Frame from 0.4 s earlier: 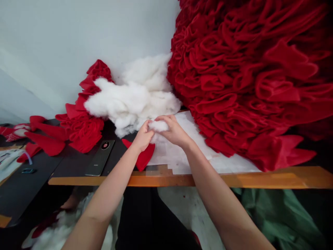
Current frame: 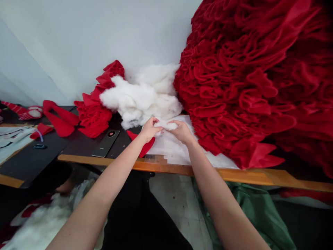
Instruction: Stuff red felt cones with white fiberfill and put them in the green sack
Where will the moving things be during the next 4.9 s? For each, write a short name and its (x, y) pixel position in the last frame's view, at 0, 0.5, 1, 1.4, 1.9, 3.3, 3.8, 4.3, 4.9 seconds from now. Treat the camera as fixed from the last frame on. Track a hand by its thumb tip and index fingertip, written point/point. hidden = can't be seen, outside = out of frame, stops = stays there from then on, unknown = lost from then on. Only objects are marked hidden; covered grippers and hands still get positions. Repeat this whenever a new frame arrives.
red felt cone: (144, 144) (144, 144) (144, 144) (144, 144) (144, 144) (142, 143) (143, 140) (145, 139) (138, 139)
wad of white fiberfill: (165, 126) (172, 133) (170, 135) (166, 141) (164, 146) (149, 147) stops
left hand: (163, 130)/(159, 123) (172, 129)/(170, 127) (164, 128)/(162, 130) (161, 132)/(155, 130) (163, 136)/(163, 133) (143, 145)/(146, 142) (141, 146)/(144, 142) (141, 147)/(146, 144) (140, 144)/(140, 143)
right hand: (165, 128)/(167, 126) (167, 134)/(170, 128) (167, 132)/(167, 132) (167, 138)/(175, 124) (164, 151)/(161, 133) (154, 151)/(150, 150) (152, 151)/(151, 140) (147, 149)/(145, 149) (152, 148)/(150, 137)

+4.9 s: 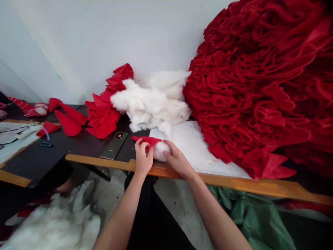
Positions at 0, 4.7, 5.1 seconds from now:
red felt cone: (149, 143) (156, 160) (159, 164)
left hand: (151, 148)/(151, 147) (143, 139)/(149, 138) (148, 144)/(154, 140)
right hand: (163, 153)/(161, 142) (157, 173)/(152, 153) (157, 175)/(151, 161)

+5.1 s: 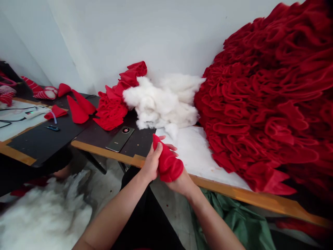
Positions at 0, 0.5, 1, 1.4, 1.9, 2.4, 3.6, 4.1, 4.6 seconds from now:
red felt cone: (168, 162) (166, 157) (164, 157) (168, 159) (165, 155) (174, 157) (171, 158) stops
left hand: (160, 141)/(164, 138) (158, 138)/(160, 131) (154, 136)/(158, 135) (164, 143)/(164, 139) (160, 137)/(160, 135) (168, 143)/(164, 137) (168, 148)/(165, 135) (169, 145)/(170, 140) (169, 145)/(170, 140)

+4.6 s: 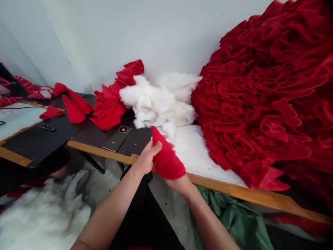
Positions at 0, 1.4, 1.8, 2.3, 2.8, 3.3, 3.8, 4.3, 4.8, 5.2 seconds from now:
red felt cone: (167, 158) (148, 128) (153, 124) (156, 126) (168, 124) (165, 125) (169, 125) (167, 127) stops
wad of white fiberfill: hidden (147, 129) (153, 124) hidden hidden hidden hidden hidden hidden hidden
small tuft of white fiberfill: (169, 130) (169, 130) (174, 123) (157, 121) (170, 124) hidden hidden hidden hidden hidden
left hand: (164, 143)/(165, 138) (139, 118)/(146, 118) (144, 113)/(150, 115) (150, 119)/(155, 119) (171, 130)/(164, 121) (161, 131)/(159, 126) (167, 132)/(162, 124) (161, 132)/(159, 127) (160, 130)/(160, 126) (165, 130)/(162, 126)

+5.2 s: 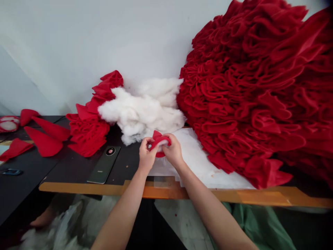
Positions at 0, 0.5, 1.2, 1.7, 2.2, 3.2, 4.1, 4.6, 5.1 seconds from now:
left hand: (157, 145)/(154, 142) (155, 150)/(153, 142) (162, 151)/(161, 152) (157, 152)/(156, 151) (156, 150)/(159, 149) (156, 151)/(158, 148) (158, 151)/(158, 141) (154, 150)/(153, 140) (155, 152)/(154, 142)
right hand: (163, 146)/(160, 138) (167, 145)/(164, 137) (166, 144)/(166, 141) (166, 143)/(164, 140) (164, 146)/(163, 142) (164, 147)/(162, 143) (165, 144)/(162, 140) (165, 149)/(161, 142) (166, 148)/(162, 139)

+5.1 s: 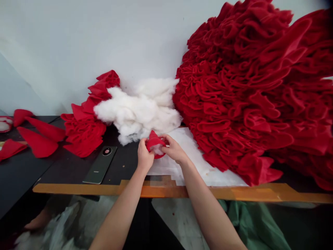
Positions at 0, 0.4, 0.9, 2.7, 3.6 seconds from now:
red felt cone: (155, 142) (158, 140) (141, 143) (142, 148) (143, 145)
left hand: (151, 151)/(150, 142) (155, 146)/(150, 141) (133, 136)/(139, 136) (142, 151)/(140, 149) (131, 134)/(140, 136)
right hand: (162, 147)/(158, 138) (163, 144)/(163, 139) (158, 144)/(156, 141) (146, 155)/(139, 151) (147, 156)/(141, 147)

